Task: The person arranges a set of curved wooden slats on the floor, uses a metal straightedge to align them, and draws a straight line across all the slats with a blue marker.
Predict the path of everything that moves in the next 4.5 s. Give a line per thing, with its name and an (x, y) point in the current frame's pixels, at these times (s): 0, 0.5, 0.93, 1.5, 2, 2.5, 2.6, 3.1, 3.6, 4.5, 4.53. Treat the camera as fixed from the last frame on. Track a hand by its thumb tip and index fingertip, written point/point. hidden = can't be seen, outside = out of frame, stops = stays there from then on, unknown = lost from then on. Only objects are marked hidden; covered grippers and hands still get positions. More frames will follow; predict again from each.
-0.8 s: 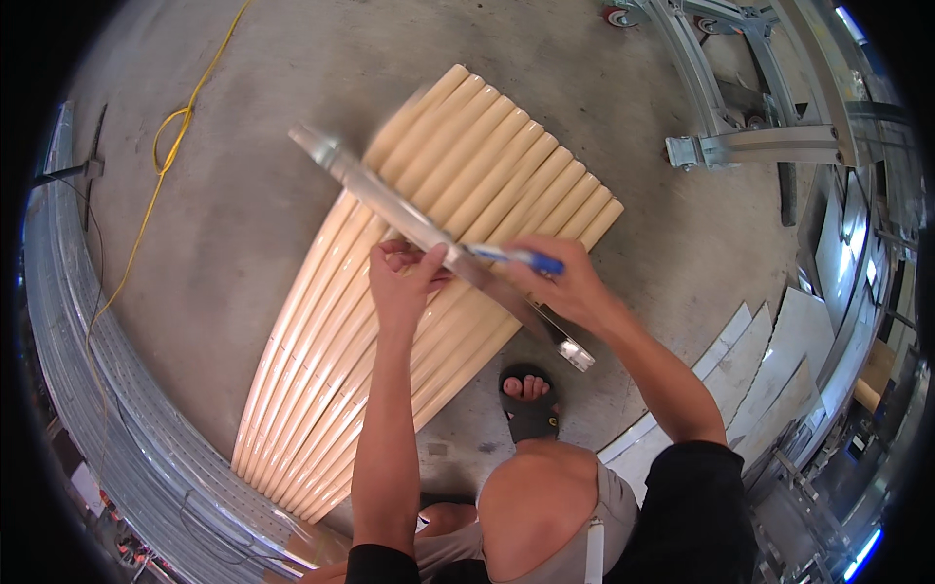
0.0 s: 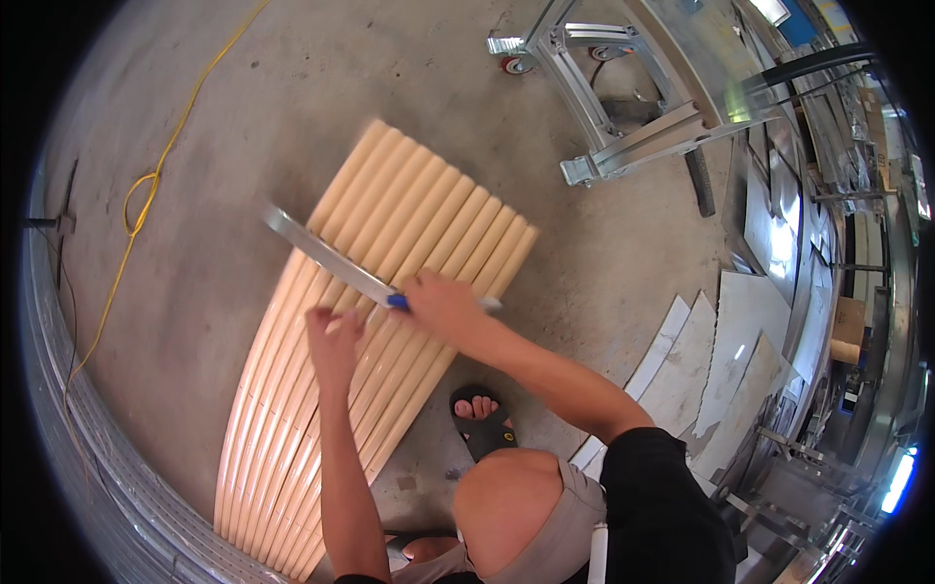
metal straightedge: (373, 286) (467, 222) (545, 184) (555, 185) (566, 182) stops
blue marker: (399, 301) (500, 262) (566, 203) (584, 197) (597, 217) stops
beige rounded slat: (370, 470) (370, 470) (370, 470) (370, 470) (370, 470) (370, 470) (370, 470) (380, 461) (387, 454) (390, 441) (390, 441)
left hand: (349, 311)/(330, 308) (300, 396)/(285, 387) (290, 393)/(274, 376) (253, 494)/(238, 476) (330, 570)/(312, 556) (335, 552)/(307, 536) (336, 555)/(304, 537) (337, 551)/(304, 537) (329, 555)/(292, 538) (321, 546)/(287, 527) (319, 545)/(286, 527)
right hand: (403, 305)/(416, 293) (498, 269)/(505, 256) (563, 211)/(577, 202) (586, 199)/(586, 191) (533, 257)/(530, 241) (457, 352)/(439, 344) (454, 367)/(434, 360) (433, 420)/(402, 406) (398, 433)/(383, 420) (370, 414)/(362, 405) (368, 413)/(361, 404)

